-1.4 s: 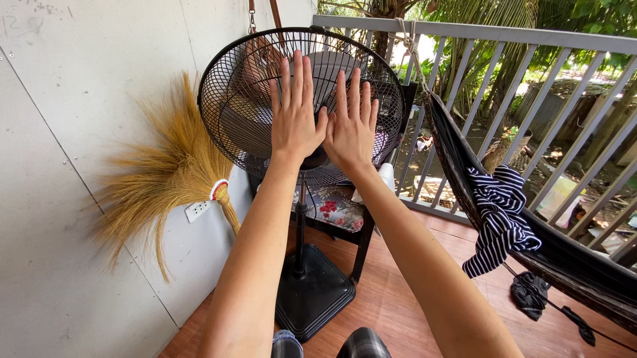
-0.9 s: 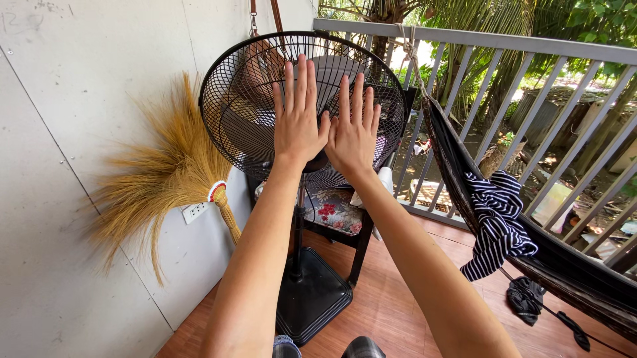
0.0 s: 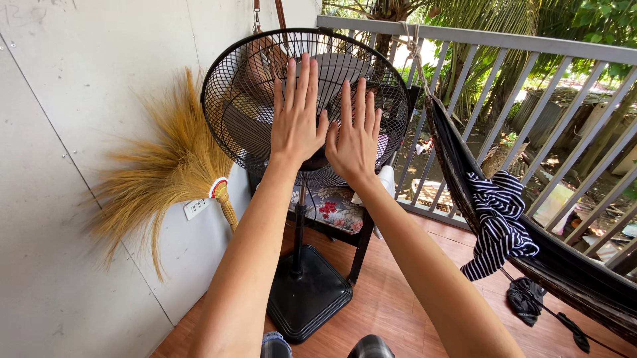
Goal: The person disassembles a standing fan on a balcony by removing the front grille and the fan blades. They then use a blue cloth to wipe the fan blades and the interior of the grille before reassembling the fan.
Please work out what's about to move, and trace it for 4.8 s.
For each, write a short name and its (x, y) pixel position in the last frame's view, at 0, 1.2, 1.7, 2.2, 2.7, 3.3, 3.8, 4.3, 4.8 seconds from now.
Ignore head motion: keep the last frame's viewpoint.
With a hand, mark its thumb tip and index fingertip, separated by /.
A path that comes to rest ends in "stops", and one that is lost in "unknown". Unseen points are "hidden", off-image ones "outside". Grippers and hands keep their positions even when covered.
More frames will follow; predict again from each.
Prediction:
black standing fan: (311, 157) (311, 157) (311, 157) (311, 157) (311, 157) (305, 145) (306, 140) (306, 140) (296, 138)
light blue cloth: hidden outside outside outside (324, 158) (338, 106) (302, 128) (389, 168) (333, 111)
left hand: (323, 109)/(311, 62) outside outside (316, 325)/(330, 313) (314, 145)/(324, 149) (306, 43)/(311, 26) (330, 94)/(311, 94) (317, 46)/(316, 39) (313, 29)/(311, 14)
right hand: (335, 124)/(349, 84) outside outside (336, 346)/(326, 318) (318, 170)/(345, 112) (314, 76)/(347, 30) (383, 85)/(383, 67) (389, 55)/(374, 60) (356, 42)/(341, 21)

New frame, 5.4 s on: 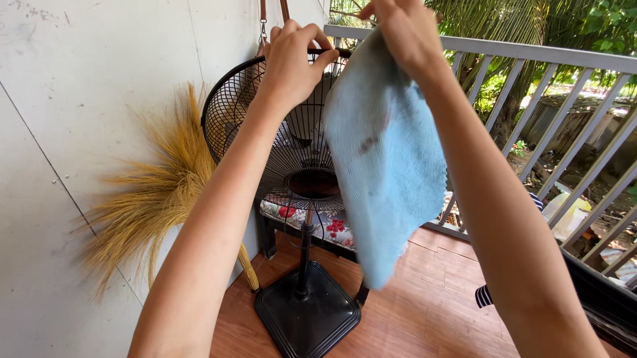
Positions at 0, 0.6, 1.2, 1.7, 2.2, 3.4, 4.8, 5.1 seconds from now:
black standing fan: (312, 180) (309, 176) (307, 181) (305, 183) (305, 183) (309, 179) (315, 175) (324, 169)
light blue cloth: (386, 154) (384, 133) (396, 113) stops
left hand: (333, 56)/(324, 50) (330, 54)/(326, 54) (328, 61)/(318, 50) (323, 55)/(321, 48) (318, 57)/(311, 38) (323, 54)/(314, 39) (332, 47)/(316, 32) (344, 36)/(324, 25)
right hand: outside/(370, 15) (390, 28)/(384, 13) (344, 44)/(345, 37) (323, 46)/(342, 55) (325, 48)/(343, 50) (327, 44)/(346, 48) (332, 42)/(351, 49) (340, 30)/(364, 41)

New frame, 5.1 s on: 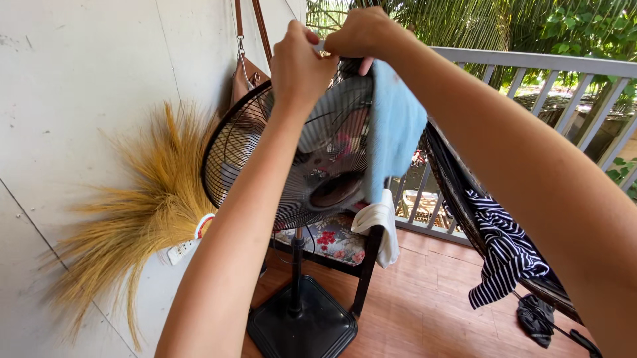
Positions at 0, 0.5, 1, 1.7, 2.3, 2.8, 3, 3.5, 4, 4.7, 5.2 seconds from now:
black standing fan: (318, 187) (320, 190) (316, 206) (311, 199) (317, 201) (312, 195) (321, 185) (307, 195) stops
light blue cloth: (393, 124) (393, 124) (393, 124) (393, 124) (393, 124) (393, 124) (393, 124) (393, 124) (347, 163) (288, 92) (247, 128)
left hand: (334, 52)/(313, 41) (323, 51)/(317, 53) (233, 151)/(234, 149) (227, 197)/(225, 196) (228, 193)/(223, 189) (314, 69)/(305, 56) (340, 64)/(331, 59) (303, 66)/(304, 66) (289, 58)/(290, 67) (233, 20)/(217, 0) (298, 53)/(296, 44)
right hand: (329, 46)/(354, 56) (345, 46)/(368, 61) (246, 135)/(243, 135) (224, 192)/(228, 177) (205, 174)/(212, 159) unknown

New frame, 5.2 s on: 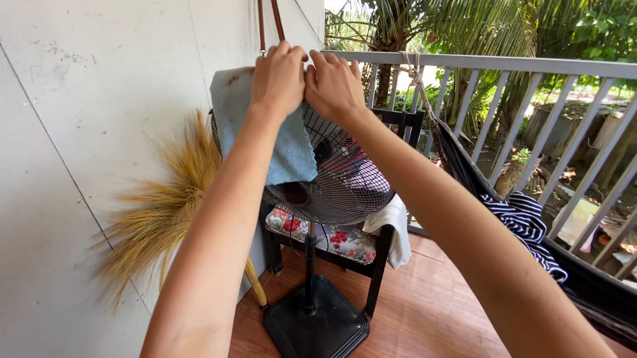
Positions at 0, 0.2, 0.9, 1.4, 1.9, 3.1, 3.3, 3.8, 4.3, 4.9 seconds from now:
left hand: (303, 68)/(301, 61) (331, 92)/(335, 82) (383, 155)/(382, 150) (391, 159)/(387, 154) (391, 159)/(386, 157) (390, 158)/(386, 157) (390, 159)/(385, 158) (394, 162)/(389, 157) (395, 170)/(397, 151) (333, 199)/(292, 172)
right hand: (312, 69)/(316, 54) (341, 98)/(351, 75) (386, 177)/(389, 151) (393, 171)/(394, 158) (390, 174)/(400, 156) (404, 168)/(404, 169) (402, 168)/(404, 169) (406, 179)/(406, 169) (366, 109)/(359, 101) (392, 204)/(405, 200)

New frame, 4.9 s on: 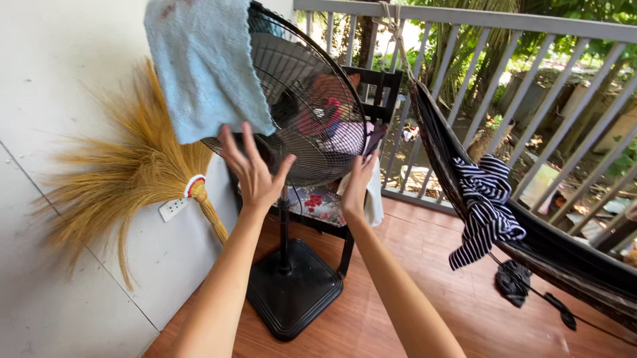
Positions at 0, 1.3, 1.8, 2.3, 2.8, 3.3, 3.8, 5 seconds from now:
black standing fan: (279, 149) (272, 129) (274, 113) (264, 122) (283, 121) (277, 122) (279, 121) (291, 121)
left hand: (294, 150)/(246, 118) (317, 98)/(279, 35) (302, 80)/(276, 34) (225, 193)/(218, 182) (227, 177)/(215, 157) (224, 171)/(218, 158) (229, 165)/(219, 157) (242, 173)/(224, 159)

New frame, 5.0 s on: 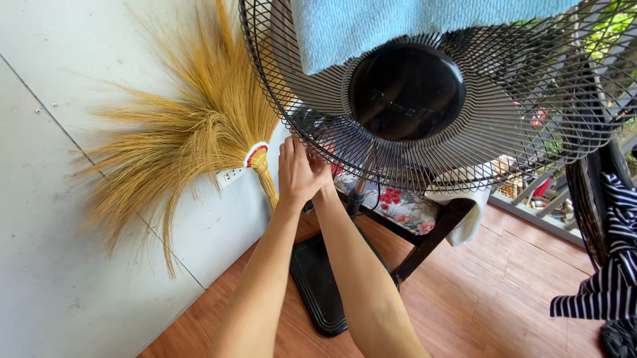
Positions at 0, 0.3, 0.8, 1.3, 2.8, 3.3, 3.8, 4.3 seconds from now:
black standing fan: (403, 99) (408, 99) (406, 100) (402, 103) (418, 132) stops
light blue cloth: (413, 18) (413, 18) (413, 18) (413, 18) (413, 18) (413, 18) outside outside
left hand: (322, 161)/(303, 137) (289, 114)/(262, 103) (273, 115)/(293, 115) (316, 157)/(318, 151) (310, 164)/(320, 168) (265, 15)/outside outside outside
right hand: (319, 148)/(307, 144) (310, 147)/(294, 143) (314, 143)/(299, 139) (352, 161)/(339, 156) (360, 202)/(354, 189) (552, 110)/(551, 111) outside outside

